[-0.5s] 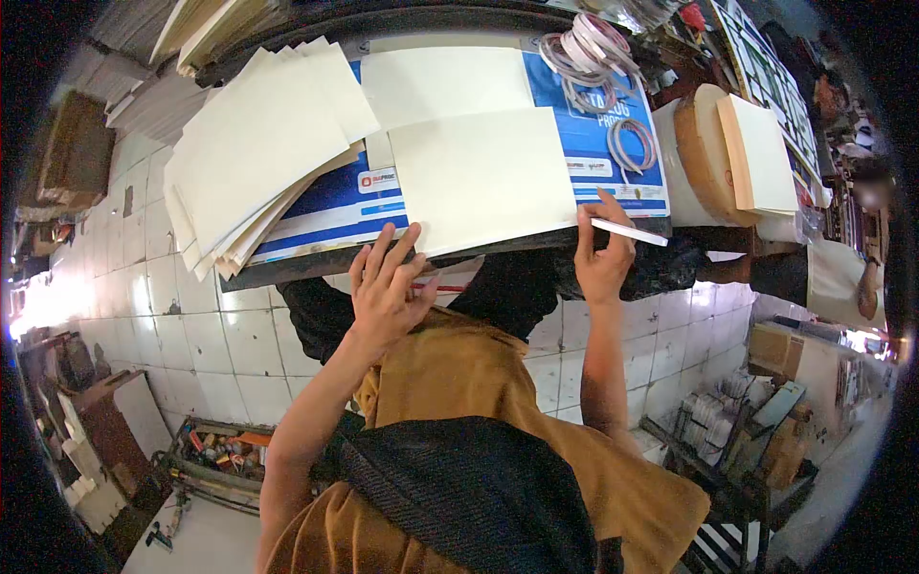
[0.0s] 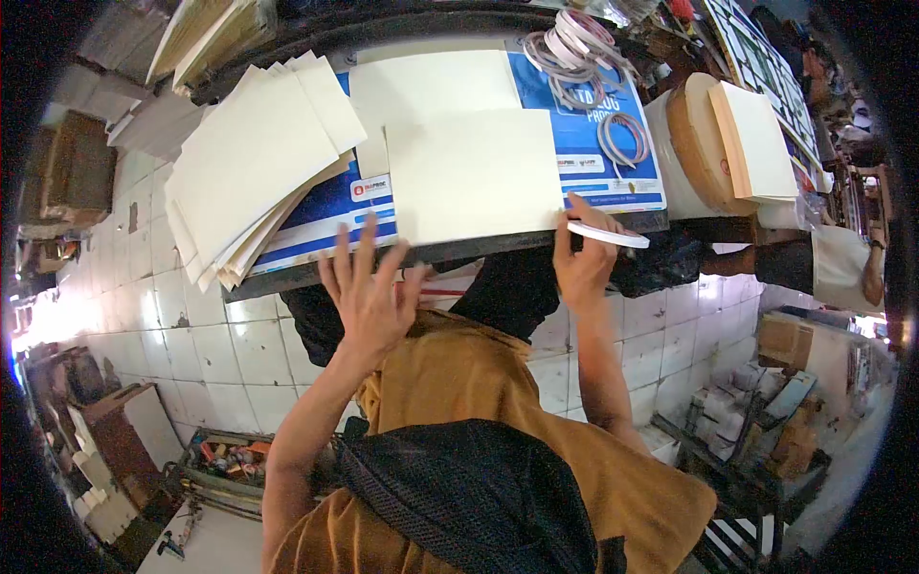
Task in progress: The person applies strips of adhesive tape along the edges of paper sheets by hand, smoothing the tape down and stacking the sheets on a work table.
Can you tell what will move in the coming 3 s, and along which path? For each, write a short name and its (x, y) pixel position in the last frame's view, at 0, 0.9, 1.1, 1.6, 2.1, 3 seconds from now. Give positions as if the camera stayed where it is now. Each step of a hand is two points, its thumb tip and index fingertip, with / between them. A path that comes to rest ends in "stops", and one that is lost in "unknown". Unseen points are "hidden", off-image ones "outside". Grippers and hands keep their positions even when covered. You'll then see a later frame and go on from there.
white adhesive tape roll: (607, 235) (583, 305) (639, 309) (636, 308) (614, 268) (490, 242)
cream paper sheet: (474, 174) (434, 167) (445, 203) (262, 146) (251, 163) (251, 163)
cream paper sheet: (434, 86) (434, 86) (434, 86) (434, 86) (454, 157) (454, 160)
left hand: (409, 269)/(397, 240) (495, 240)/(492, 191) (492, 277)/(502, 230) (307, 190)/(309, 146) (494, 232)/(472, 176) (420, 279)/(410, 261)
right hand: (562, 215)/(572, 194) (534, 271)/(537, 266) (611, 273)/(634, 266) (606, 277)/(630, 268) (565, 241)/(601, 219) (433, 230)/(433, 198)

